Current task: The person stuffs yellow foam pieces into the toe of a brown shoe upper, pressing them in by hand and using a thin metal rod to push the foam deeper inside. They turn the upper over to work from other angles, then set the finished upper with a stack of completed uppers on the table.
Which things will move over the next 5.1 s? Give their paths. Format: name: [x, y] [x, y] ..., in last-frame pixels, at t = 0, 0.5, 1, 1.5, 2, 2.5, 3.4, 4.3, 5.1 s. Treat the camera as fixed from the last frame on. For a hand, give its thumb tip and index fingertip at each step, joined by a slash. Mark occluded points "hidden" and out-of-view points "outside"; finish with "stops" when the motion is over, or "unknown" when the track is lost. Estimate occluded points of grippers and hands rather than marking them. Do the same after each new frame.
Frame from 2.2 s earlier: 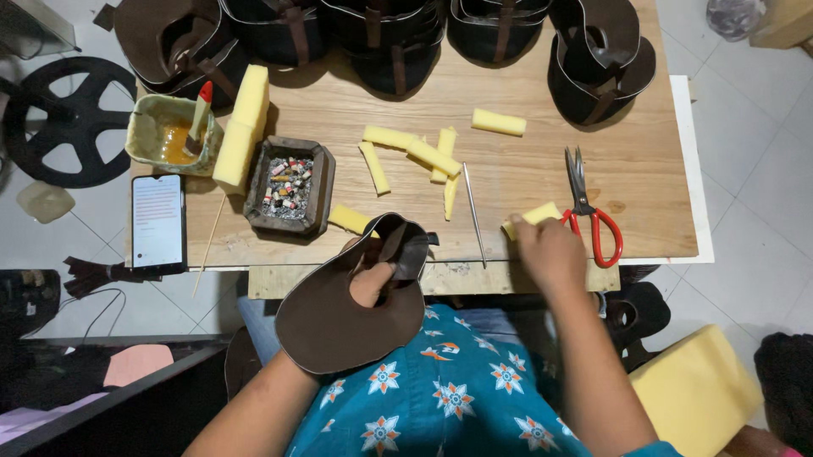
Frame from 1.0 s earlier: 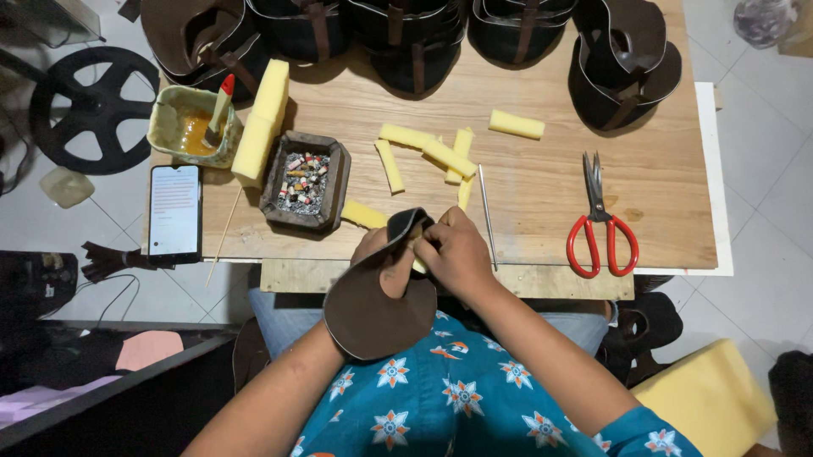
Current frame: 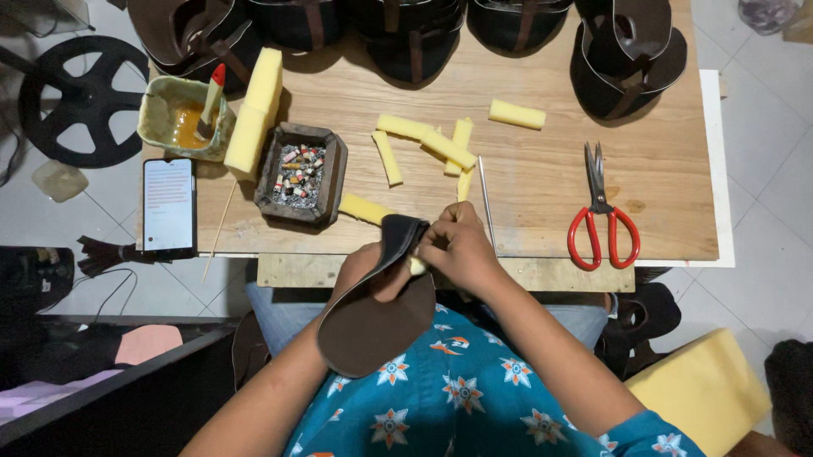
brown shoe upper: [379, 305] [391, 304] [353, 293] [367, 299] [347, 270] [383, 298] [376, 277] [360, 286] [377, 324]
yellow foam piece: [417, 264] [414, 256] [411, 248] [428, 265] hidden hidden hidden hidden hidden
left hand: [414, 271]/[418, 255] [407, 269]/[408, 266] [415, 295]/[399, 274] [421, 291]/[428, 267] [411, 260]/[419, 236] [421, 281]/[425, 255] [415, 269]/[427, 252] [417, 272]/[427, 245] [397, 239]/[393, 235]
right hand: [419, 254]/[431, 247] [419, 251]/[425, 235] [426, 253]/[425, 238] [430, 247]/[439, 248] [415, 258]/[421, 245] [426, 255]/[433, 241] [426, 262]/[423, 249] [420, 253]/[443, 238] [418, 274]/[426, 258]

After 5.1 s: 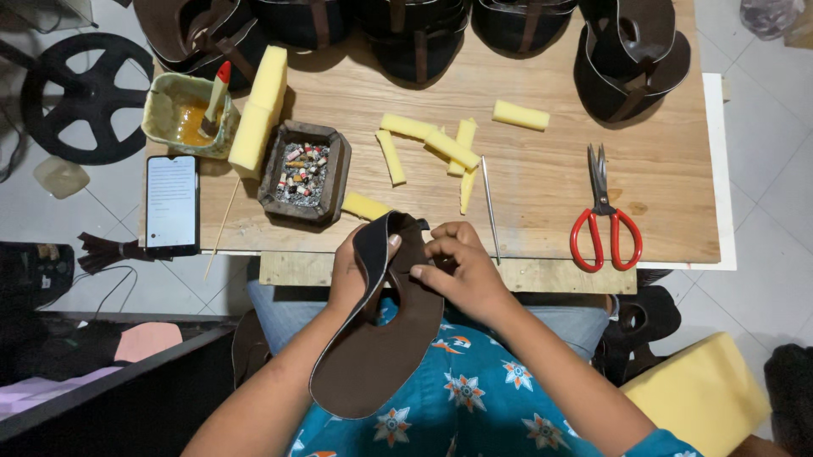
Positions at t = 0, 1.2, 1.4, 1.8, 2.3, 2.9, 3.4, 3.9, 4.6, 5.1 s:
brown shoe upper: [379, 324] [288, 321] [307, 333] [290, 333] [294, 332] [304, 329] [307, 324] [350, 324] [393, 329] [402, 310]
yellow foam piece: hidden [396, 271] [396, 268] [385, 289] [401, 290] [407, 286] [410, 282] hidden hidden hidden
thin metal rod: [490, 209] [490, 203] [489, 203] [497, 221] [509, 343] [483, 330] [499, 327] [469, 265] [443, 238] [450, 233]
left hand: [399, 238]/[396, 234] [371, 237]/[385, 228] [363, 237]/[370, 220] [355, 244]/[371, 235] [375, 244]/[387, 238] [385, 248]/[395, 243] [387, 244]/[401, 239] [396, 235]/[401, 220] [413, 247]/[410, 241] [419, 252]/[421, 245]
right hand: [419, 274]/[428, 257] [492, 220]/[503, 203] [486, 229]/[497, 219] [496, 259]/[508, 241] [447, 326]/[441, 305] [430, 315]/[434, 301] [443, 311]/[444, 296] [476, 262]/[468, 250] [427, 269]/[429, 268] [433, 261]/[429, 253]

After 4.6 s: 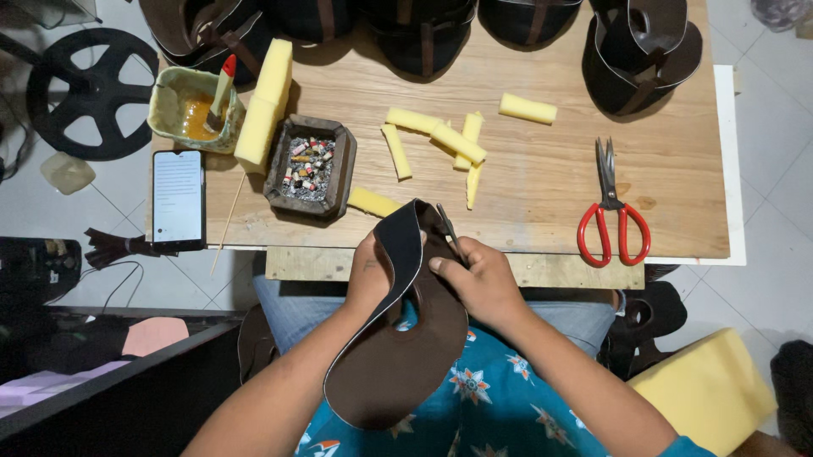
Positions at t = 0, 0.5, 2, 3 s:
brown shoe upper: [399, 324] [408, 306] [424, 228] [461, 215]
thin metal rod: [450, 234] [456, 228] [482, 223] [514, 171]
left hand: [419, 242]/[416, 236] [425, 247]/[427, 240] [408, 236]/[417, 234] [419, 217]/[426, 198]
right hand: [433, 264]/[434, 263] [439, 256]/[435, 248] [446, 250]/[457, 228] [429, 244]/[433, 221]

